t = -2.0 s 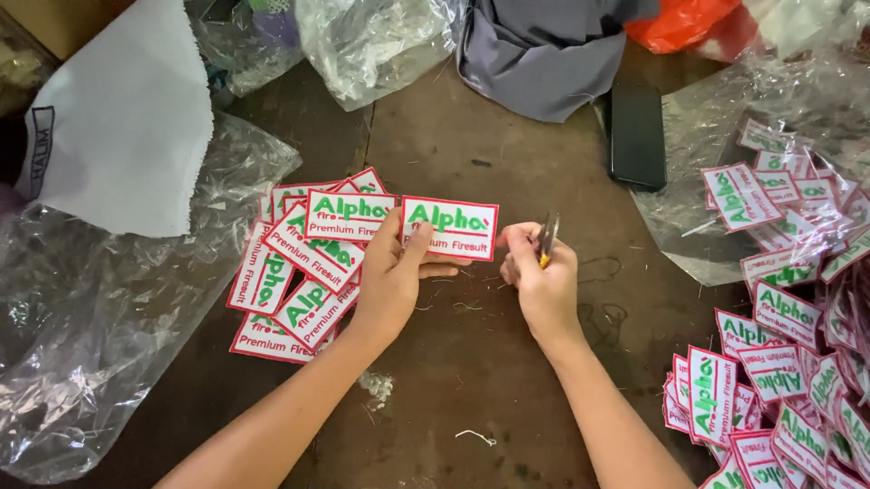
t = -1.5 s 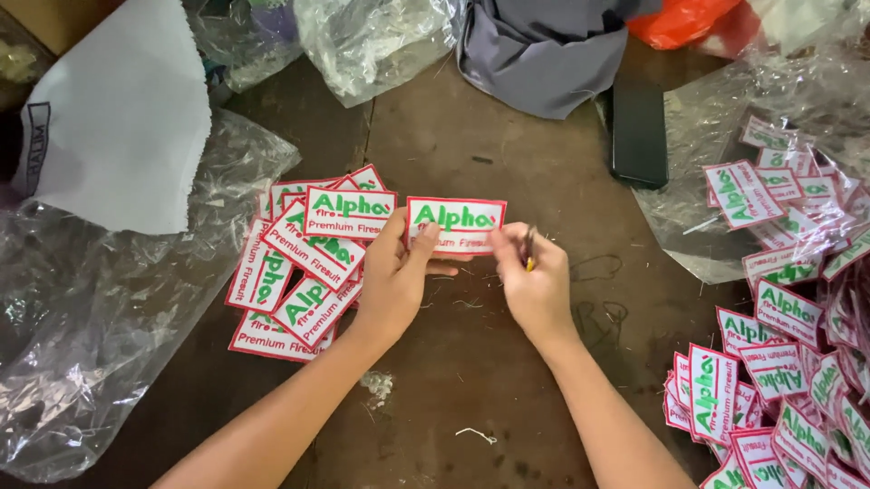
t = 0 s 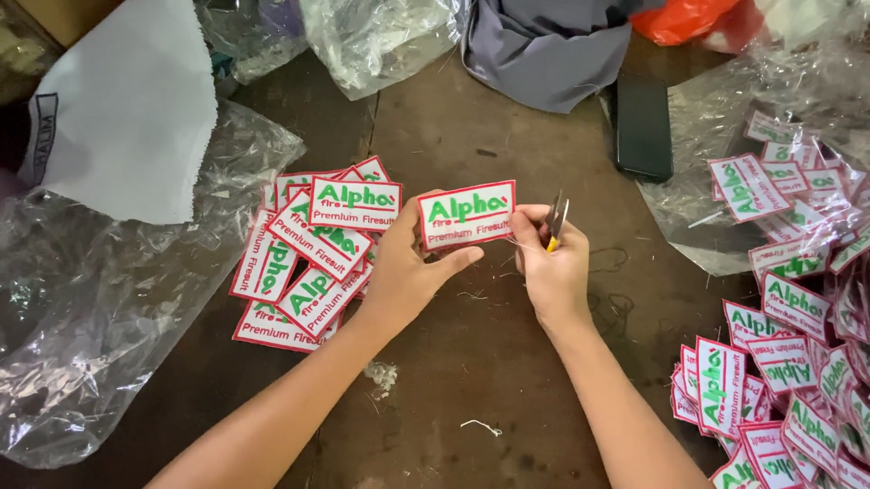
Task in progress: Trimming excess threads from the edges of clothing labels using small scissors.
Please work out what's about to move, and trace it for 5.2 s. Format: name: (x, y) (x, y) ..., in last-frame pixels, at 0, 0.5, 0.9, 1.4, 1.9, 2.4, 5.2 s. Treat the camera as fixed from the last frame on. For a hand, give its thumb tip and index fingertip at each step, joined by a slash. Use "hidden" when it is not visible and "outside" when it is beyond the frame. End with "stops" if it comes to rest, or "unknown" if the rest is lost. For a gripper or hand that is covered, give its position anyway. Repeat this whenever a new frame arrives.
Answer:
red-bordered Alpha label: (468, 215) (451, 213) (455, 214) (473, 220) (476, 208) (395, 174) (312, 189)
small yellow-handled thread snips: (556, 227) (619, 218) (552, 245) (556, 236) (563, 234) (629, 213) (617, 209)
left hand: (481, 252)/(452, 202) (453, 226)/(457, 227) (421, 212)/(462, 224) (463, 234)/(463, 227) (452, 224)/(462, 226) (364, 191)/(375, 204) unknown
right hand: (517, 215)/(510, 215) (591, 199)/(605, 183) (518, 217)/(511, 211) (519, 217)/(512, 224) (535, 208)/(523, 217) (615, 192)/(610, 200) (608, 192)/(606, 200)

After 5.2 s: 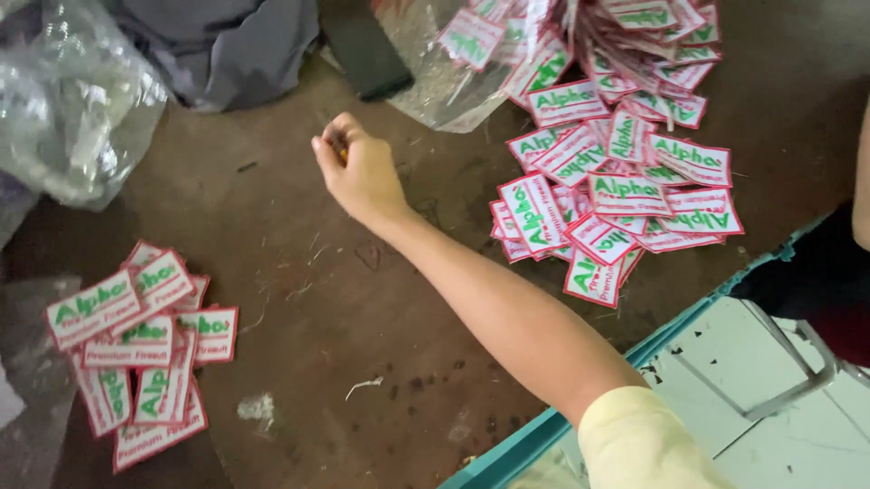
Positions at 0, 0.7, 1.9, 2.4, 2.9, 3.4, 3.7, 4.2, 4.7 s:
red-bordered Alpha label: hidden hidden (219, 319) (242, 303) (232, 292) (260, 287) (254, 282) (245, 283) (255, 285)
small yellow-handled thread snips: (339, 147) (290, 201) (305, 213) (300, 251) (243, 278) (249, 267) (248, 255) (258, 278) (254, 280)
right hand: (315, 140)/(325, 147) (298, 205)/(296, 195) (280, 215)/(285, 217) (263, 266)/(268, 268) (257, 294)/(250, 265) (253, 288)/(252, 252) (258, 274)/(253, 249) (255, 300)/(268, 269) (256, 298)/(271, 273)

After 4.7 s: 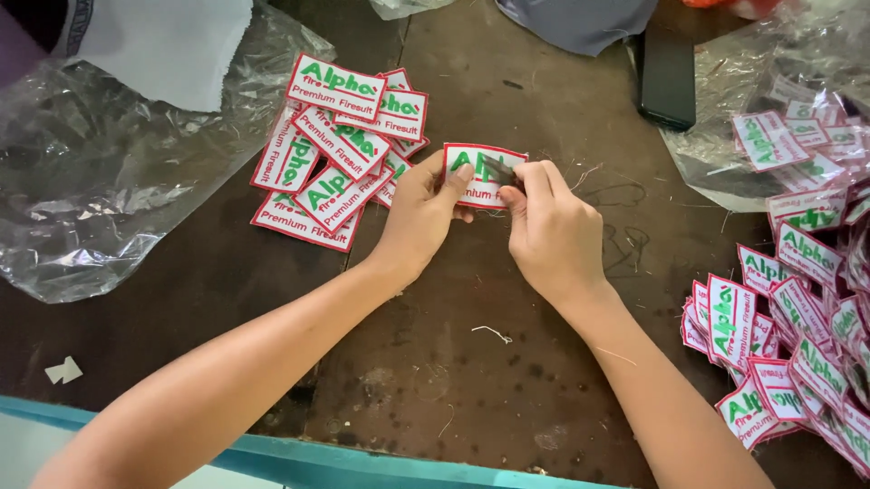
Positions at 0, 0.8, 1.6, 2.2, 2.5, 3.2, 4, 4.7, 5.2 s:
red-bordered Alpha label: (485, 177) (468, 192) (460, 190) (462, 191) (462, 192) (484, 156) (507, 165) (511, 165) (514, 172)
small yellow-handled thread snips: (507, 173) (511, 182) (506, 181) (505, 182) (503, 182) (546, 154) (497, 183) stops
left hand: (469, 164)/(475, 158) (477, 166)/(470, 168) (470, 153)/(462, 156) (471, 157)/(460, 146) (470, 160)/(462, 147) (449, 151)/(458, 144) (461, 158)/(469, 170) (466, 157)/(475, 166) (469, 161)/(481, 168)
right hand: (502, 188)/(517, 179) (510, 193)/(524, 176) (499, 194)/(515, 190) (503, 197)/(512, 187) (503, 195)/(507, 190) (534, 169)/(550, 163) (496, 201)/(512, 183) (497, 202)/(515, 182) (509, 192)/(520, 180)

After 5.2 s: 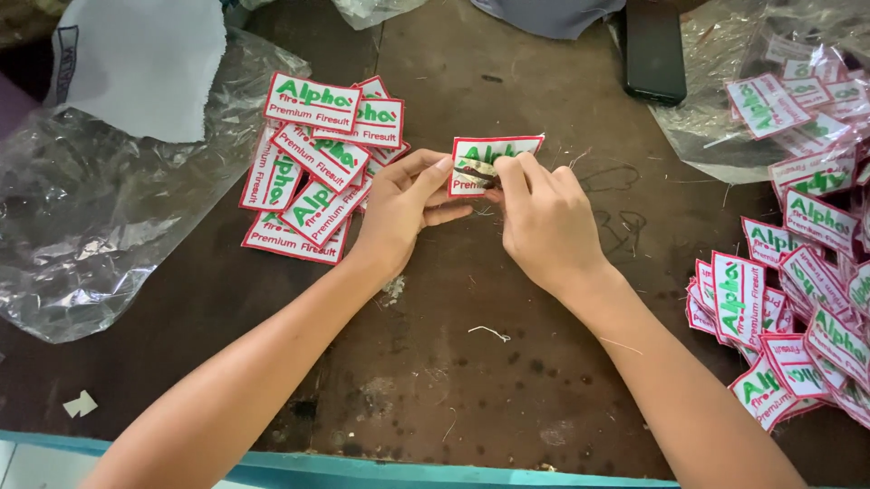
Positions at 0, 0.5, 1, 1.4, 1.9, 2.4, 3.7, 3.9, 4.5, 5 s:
red-bordered Alpha label: (495, 166) (493, 169) (485, 147) (494, 145) (488, 153) (481, 150) (473, 155) (474, 154) (478, 151) (483, 157)
small yellow-handled thread snips: (485, 175) (485, 176) (486, 171) (483, 172) (479, 176) (480, 174) (493, 167) (492, 169) (489, 169) (505, 161)
left hand: (447, 160)/(462, 165) (449, 161)/(461, 165) (436, 149)/(445, 143) (447, 157)/(458, 149) (445, 158)/(460, 155) (437, 152)/(452, 145) (429, 149)/(446, 146) (442, 152)/(451, 144) (446, 160)/(449, 140) (452, 165)/(455, 159)

